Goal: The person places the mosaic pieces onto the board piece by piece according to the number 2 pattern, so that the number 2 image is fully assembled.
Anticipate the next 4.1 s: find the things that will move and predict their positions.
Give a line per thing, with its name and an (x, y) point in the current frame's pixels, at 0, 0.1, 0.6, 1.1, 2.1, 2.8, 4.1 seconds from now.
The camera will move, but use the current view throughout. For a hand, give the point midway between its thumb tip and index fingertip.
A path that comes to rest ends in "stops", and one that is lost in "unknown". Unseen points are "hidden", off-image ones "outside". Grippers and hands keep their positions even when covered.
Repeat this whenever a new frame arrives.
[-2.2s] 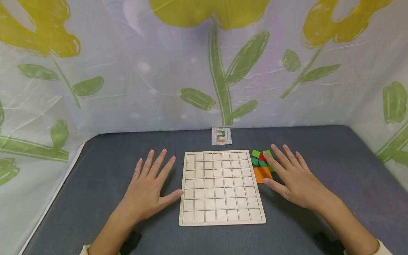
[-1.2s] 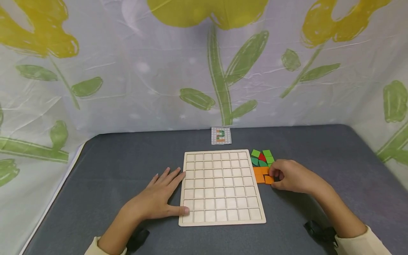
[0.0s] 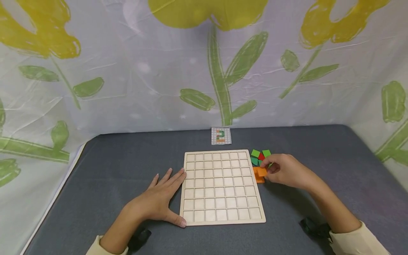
orange square tile: (262, 172) (259, 171) (248, 167) (232, 163) (209, 165) stops
right hand: (259, 173) (257, 172) (245, 168) (230, 164) (207, 167) (205, 166) (245, 149)

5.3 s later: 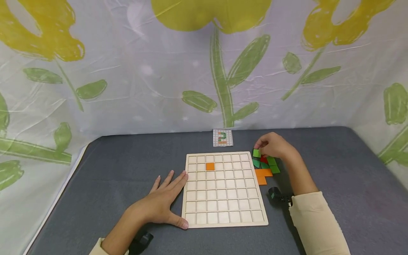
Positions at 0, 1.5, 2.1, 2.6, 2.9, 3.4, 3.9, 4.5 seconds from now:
light green square tile: (257, 153) (234, 162) (226, 165) (221, 165) stops
right hand: (253, 150) (232, 158) (224, 162) (219, 162) (218, 161) (238, 159) (252, 162) (249, 160)

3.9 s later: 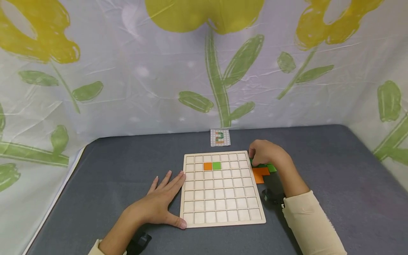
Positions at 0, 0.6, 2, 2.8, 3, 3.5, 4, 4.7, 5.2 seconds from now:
dark green quarter-circle tile: (252, 162) (252, 159) (244, 158) (232, 162) (229, 163) (227, 165) stops
right hand: (249, 161) (247, 159) (240, 156) (228, 159) (226, 160) (223, 163) (224, 160) (263, 155) (265, 151)

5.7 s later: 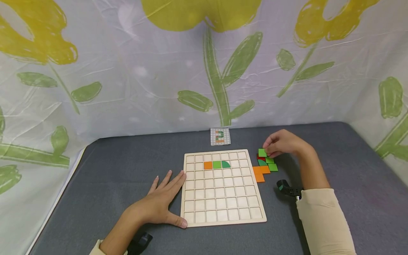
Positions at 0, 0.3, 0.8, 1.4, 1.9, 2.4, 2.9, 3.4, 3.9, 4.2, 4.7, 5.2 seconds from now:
light green square tile: (263, 152) (258, 155) (249, 161) (233, 169) (227, 172) stops
dark green quarter-circle tile: (262, 163) (262, 163) (262, 163) hidden hidden hidden (261, 163) (258, 163) (259, 162) (258, 159) (256, 160) (251, 162)
right hand: (260, 150) (255, 153) (247, 158) (231, 165) (226, 168) (233, 162) (258, 162) (253, 162) (252, 161) (252, 158) (254, 158) (249, 159)

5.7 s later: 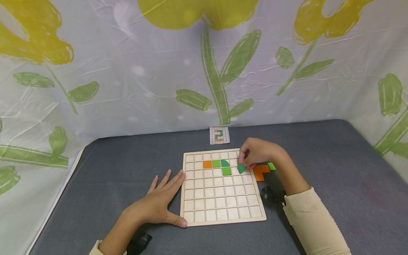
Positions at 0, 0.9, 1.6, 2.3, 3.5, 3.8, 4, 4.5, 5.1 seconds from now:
dark green quarter-circle tile: (241, 168) (229, 177) (228, 181) stops
light green square tile: (271, 159) (271, 159) (271, 159) hidden (269, 159) (265, 157) (261, 157) (253, 162) (245, 163)
right hand: (239, 165) (227, 173) (225, 177) (241, 162) (264, 156) (261, 155) (257, 155) (249, 158) (242, 160)

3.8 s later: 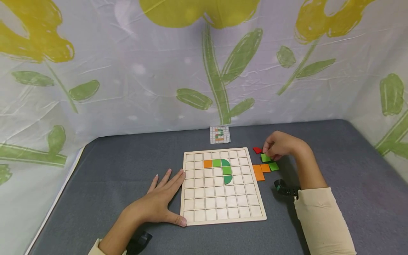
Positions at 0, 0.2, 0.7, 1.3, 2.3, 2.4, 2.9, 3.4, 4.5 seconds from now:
light green square tile: (266, 157) (261, 157) (254, 162) (245, 163) (231, 171) (228, 172) (219, 178) stops
right hand: (261, 155) (258, 155) (249, 158) (242, 160) (228, 167) (227, 169) (217, 174) (216, 176) (253, 150)

